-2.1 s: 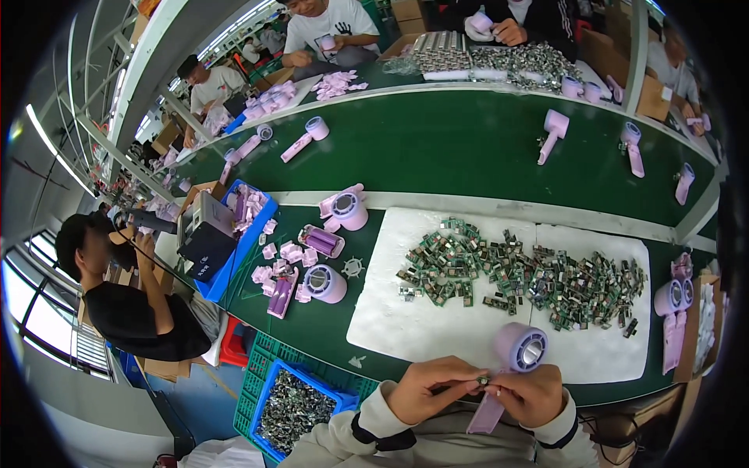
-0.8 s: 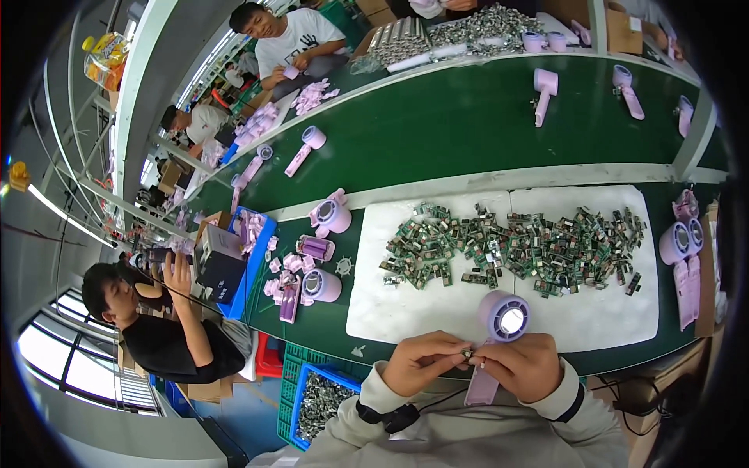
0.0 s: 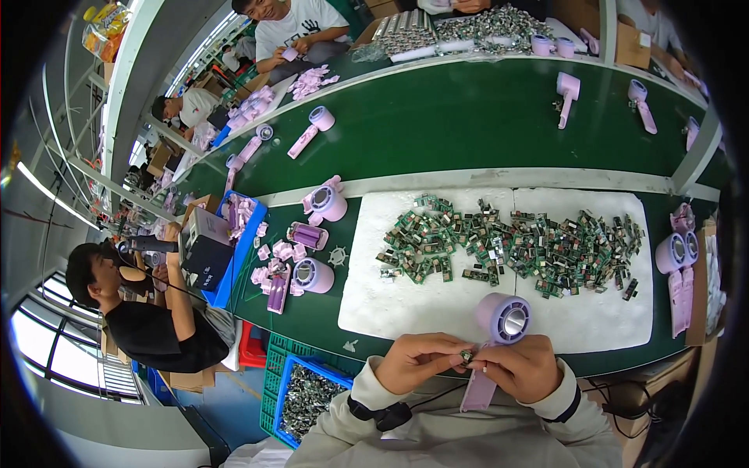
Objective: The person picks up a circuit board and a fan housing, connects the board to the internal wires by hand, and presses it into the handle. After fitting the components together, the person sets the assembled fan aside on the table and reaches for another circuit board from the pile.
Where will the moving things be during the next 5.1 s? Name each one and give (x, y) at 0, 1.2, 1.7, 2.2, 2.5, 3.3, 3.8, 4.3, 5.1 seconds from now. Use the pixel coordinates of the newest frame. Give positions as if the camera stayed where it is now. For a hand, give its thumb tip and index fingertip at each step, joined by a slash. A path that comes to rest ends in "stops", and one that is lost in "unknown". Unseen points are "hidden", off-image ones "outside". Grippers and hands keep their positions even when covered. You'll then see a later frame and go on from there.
lilac handheld fan housing: (494, 346) (492, 343) (497, 338) (501, 332) (500, 332) (496, 338) (495, 340) (491, 344) (496, 338)
small green circuit board: (466, 356) (467, 347) (476, 343) (481, 330) (479, 331) (469, 339) (469, 340) (460, 347) (466, 350)
left hand: (452, 358)/(470, 346) (455, 354)/(470, 339) (461, 351)/(477, 335) (468, 340)/(482, 326) (467, 341)/(481, 326) (458, 346)/(471, 329) (460, 350)/(472, 332) (449, 354)/(460, 339) (454, 359)/(465, 341)
right hand: (482, 366)/(479, 356) (480, 360)/(480, 350) (484, 356)/(484, 350) (487, 342)/(488, 334) (487, 343)/(488, 335) (488, 348)/(487, 338) (482, 352)/(482, 343) (474, 359)/(472, 350) (483, 365)/(479, 354)

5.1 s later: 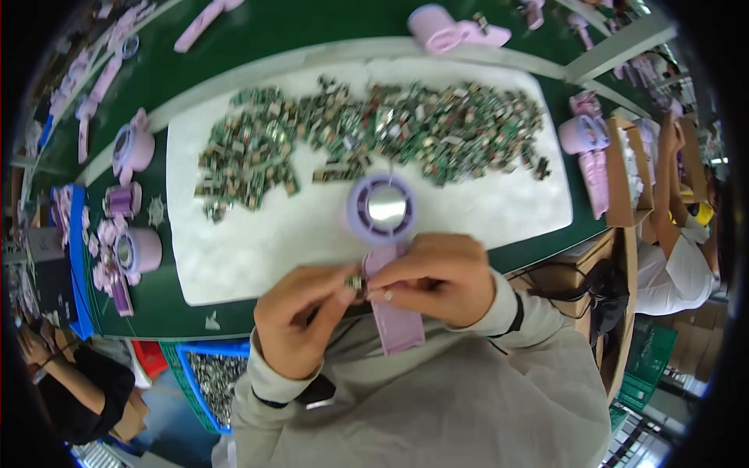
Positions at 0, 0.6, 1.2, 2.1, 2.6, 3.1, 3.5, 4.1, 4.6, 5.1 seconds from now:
lilac handheld fan housing: (389, 257) (390, 252) (389, 251) (391, 264) outside outside outside outside outside outside
small green circuit board: (355, 283) (346, 283) (350, 285) (346, 310) outside outside outside outside outside outside
lilac handheld fan housing: (207, 19) (207, 19) (207, 19) (207, 19) (207, 19) (207, 19) (207, 19) (207, 19) (207, 19) outside
left hand: (343, 297)/(348, 272) (353, 295)/(356, 264) (355, 297)/(357, 268) (360, 303)/(360, 280) (266, 238)/(217, 201) (281, 242)/(234, 203) (291, 246)/(245, 205) (289, 244)/(246, 205) (276, 236)/(245, 206) (252, 240)/(238, 222)
right hand: (384, 296)/(374, 284) (391, 283)/(383, 270) (391, 278)/(380, 265) (414, 312)/(405, 310) outside outside outside outside outside (332, 15)/(346, 17)

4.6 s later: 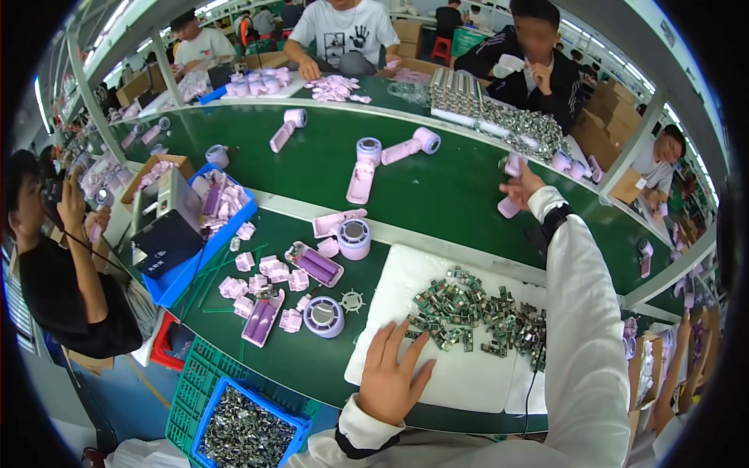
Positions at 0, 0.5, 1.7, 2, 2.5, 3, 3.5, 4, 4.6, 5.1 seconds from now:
lilac handheld fan housing: (514, 167) (524, 192) stops
lilac handheld fan housing: (510, 204) (542, 203) (647, 255) (541, 408) (516, 409) (517, 399) (520, 392) (515, 390) (503, 407) (500, 397)
small green circuit board: hidden hidden hidden (423, 347) (467, 391) (469, 415) (479, 393) (482, 399) (484, 423) (477, 404)
left hand: (429, 364)/(424, 337) (409, 358)/(413, 344) (419, 357)/(425, 344) (417, 354)/(425, 342) (458, 398)/(461, 385) (464, 426)/(470, 413) (471, 400)/(484, 381) (470, 403)/(484, 388) (468, 429)/(487, 415) (469, 412)/(481, 394)
right hand: (512, 163)/(508, 177) (505, 224)/(509, 225) (654, 243)/(646, 244) (544, 436)/(548, 432) (497, 405)/(503, 399) (489, 405)/(487, 394) (492, 401)/(497, 391) (495, 405)/(499, 399) (491, 427)/(496, 414) (488, 433)/(486, 418)

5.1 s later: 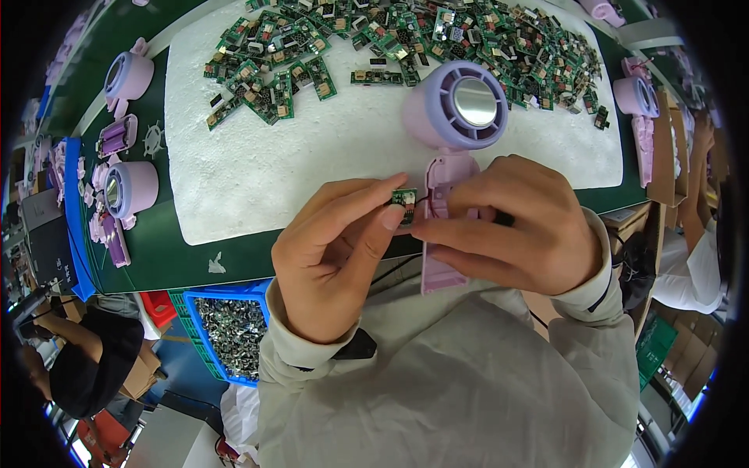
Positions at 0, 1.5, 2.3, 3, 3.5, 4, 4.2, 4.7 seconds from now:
lilac handheld fan housing: (452, 173) (455, 167) (454, 173) (507, 156) outside hidden hidden hidden
small green circuit board: (404, 201) (410, 199) (418, 210) (508, 176) outside hidden hidden hidden
small green circuit board: hidden hidden hidden hidden (258, 111) (249, 157) (256, 152) (239, 121)
left hand: (394, 220)/(401, 177) (398, 219)/(403, 183) (399, 227)/(407, 194) (337, 218)/(328, 167) (264, 146)/(249, 115) (264, 159)/(248, 131) (269, 159)/(255, 129) (246, 139)/(236, 114)
right hand: (457, 249)/(434, 228) (447, 204)/(438, 184) (452, 217)/(440, 193) (539, 171)/(544, 113) unknown

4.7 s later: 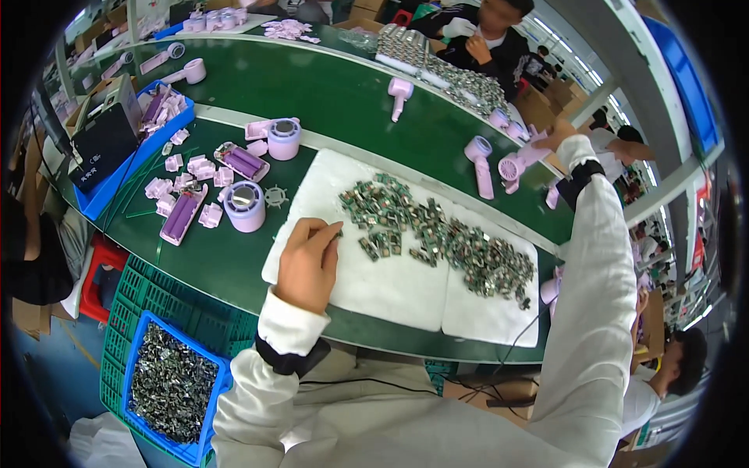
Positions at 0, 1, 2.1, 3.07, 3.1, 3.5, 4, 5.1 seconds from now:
lilac handheld fan housing: (525, 158) (424, 304) (426, 306) (426, 308) (427, 308) (426, 326) (420, 319) (419, 312)
small green circuit board: (337, 234) (340, 233) (395, 297) (404, 305) (404, 305) (408, 323) (407, 320) (404, 316)
left hand: (332, 247)/(340, 229) (334, 243)/(336, 229) (384, 309)/(399, 280) (392, 314)/(404, 290) (392, 314)/(405, 290) (396, 327)/(410, 306) (394, 329)/(409, 309) (395, 325)/(406, 303)
right hand: (534, 145)/(546, 134) (408, 358)/(415, 340) (419, 319)/(416, 301) (421, 315)/(421, 303) (422, 315)/(422, 304) (425, 332)/(428, 319) (421, 332)/(426, 318) (426, 327)/(428, 313)

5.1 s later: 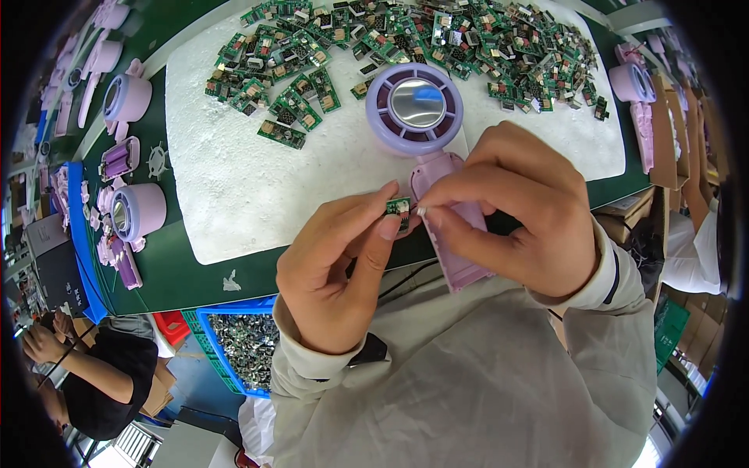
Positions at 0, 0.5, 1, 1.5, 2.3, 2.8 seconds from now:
lilac handheld fan housing: (434, 170) (437, 170) (438, 171) (446, 166) outside outside
small green circuit board: (398, 211) (412, 214) (412, 217) (426, 207) outside hidden
small green circuit board: (282, 135) (282, 135) (282, 135) (282, 135) (290, 141) (306, 158)
left hand: (391, 230)/(392, 187) (394, 232)/(399, 195) (395, 235)/(401, 197) (406, 229)/(414, 193) (305, 182)/(286, 137) (310, 189)/(291, 158)
right hand: (443, 217)/(431, 203) (452, 207)/(445, 192) (462, 209)/(449, 199) (457, 219)/(448, 203) unknown

